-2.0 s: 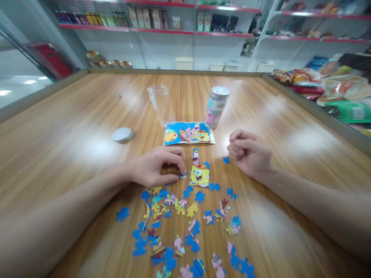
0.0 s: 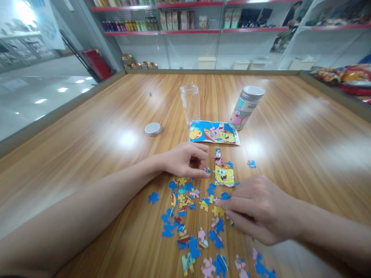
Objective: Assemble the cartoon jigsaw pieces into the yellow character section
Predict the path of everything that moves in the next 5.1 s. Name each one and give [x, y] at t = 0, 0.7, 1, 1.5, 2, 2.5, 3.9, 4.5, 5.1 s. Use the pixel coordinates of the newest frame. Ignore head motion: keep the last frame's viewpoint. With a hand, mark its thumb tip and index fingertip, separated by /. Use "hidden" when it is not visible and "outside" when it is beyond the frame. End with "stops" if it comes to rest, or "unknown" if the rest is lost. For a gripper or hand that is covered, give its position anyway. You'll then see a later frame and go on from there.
small pink jigsaw piece: [217, 201] [228, 210] stops
blue patterned jigsaw piece: hidden [192, 177] [192, 177] [192, 177] [192, 177] [193, 176] [203, 162] [202, 158] [204, 159]
left hand: [210, 178]/[199, 173] [209, 173]/[196, 172] [210, 173]/[196, 171] [199, 166]/[188, 166] [200, 165]/[186, 161] [190, 171]/[191, 170] [200, 161]/[201, 157] stops
right hand: [230, 212]/[228, 214] [236, 215]/[252, 226] [234, 216]/[247, 225] [248, 191]/[274, 204] [243, 172]/[270, 185] [244, 175]/[271, 185] [243, 174]/[268, 185] stops

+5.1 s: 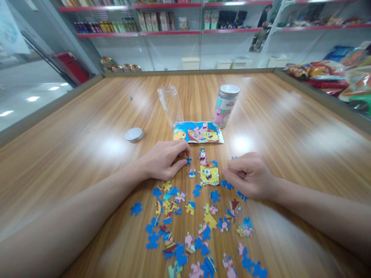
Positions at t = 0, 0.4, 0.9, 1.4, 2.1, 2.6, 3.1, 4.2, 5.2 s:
plain blue jigsaw piece: [214, 197] [214, 197] [214, 197] [214, 197] [214, 197] [214, 197] [214, 197] [214, 197] [233, 193]
left hand: [184, 162]/[186, 158] [184, 164]/[187, 158] [186, 166]/[186, 161] [189, 168]/[186, 165] [200, 186]/[199, 170] [193, 186]/[205, 177] [196, 197]/[218, 192] [195, 197]/[215, 197] [199, 184]/[212, 185]
right hand: [226, 172]/[249, 180] [226, 172]/[249, 179] [226, 172]/[248, 179] [225, 171]/[246, 178] [231, 178]/[252, 176] [238, 182]/[252, 175] [256, 143]/[263, 143] [235, 201]/[252, 183] [226, 204]/[249, 190]

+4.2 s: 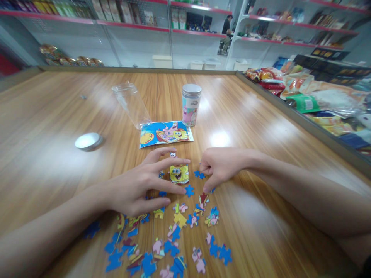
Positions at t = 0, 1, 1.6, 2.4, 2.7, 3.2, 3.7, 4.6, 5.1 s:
plain blue jigsaw piece: [190, 191] [199, 188] [195, 181] stops
red and pink jigsaw piece: [203, 199] hidden [209, 188] [208, 187] [208, 187] [205, 182] stops
turquoise multicolored jigsaw piece: [214, 215] [214, 215] [214, 215] [208, 202] [210, 206] [207, 200] [209, 194] [211, 198] [208, 195]
left hand: [166, 199]/[185, 195] [170, 185]/[182, 184] [168, 184]/[183, 183] [168, 184]/[183, 183] [168, 185]/[183, 183] [167, 185]/[182, 183] [168, 185]/[182, 182] stops
right hand: [205, 195]/[218, 175] [197, 199]/[217, 181] [203, 209]/[217, 187] [210, 198]/[219, 187] [210, 204]/[220, 191] [206, 200]/[214, 184] [211, 192]/[217, 187] [212, 190]/[216, 184] [209, 196]/[217, 183]

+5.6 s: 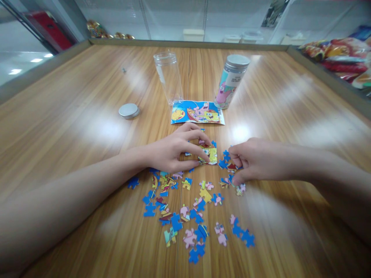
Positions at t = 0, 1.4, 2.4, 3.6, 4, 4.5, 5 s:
red and pink jigsaw piece: [232, 167] [231, 175] stops
turquoise multicolored jigsaw piece: [234, 181] [225, 181] stops
right hand: [233, 181]/[243, 171] [240, 224]/[233, 182] [226, 235]/[242, 235] [210, 220]/[226, 224] [209, 237]/[223, 233] outside/[222, 256] [204, 271]/[188, 243]

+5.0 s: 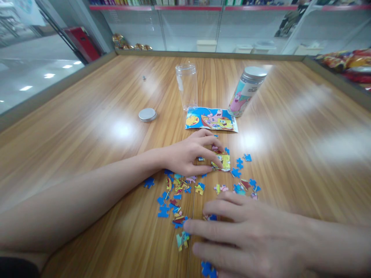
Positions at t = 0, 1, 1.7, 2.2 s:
large blue jigsaw piece: [188, 227] [202, 227] stops
green and yellow jigsaw piece: [183, 240] [200, 240] stops
left hand: [212, 170]/[222, 170] [206, 148]/[216, 159] [191, 141]/[199, 151] [192, 148]/[196, 157]
right hand: outside/[200, 249] [216, 271]/[209, 240] [217, 255]/[214, 242] [217, 250]/[215, 240]

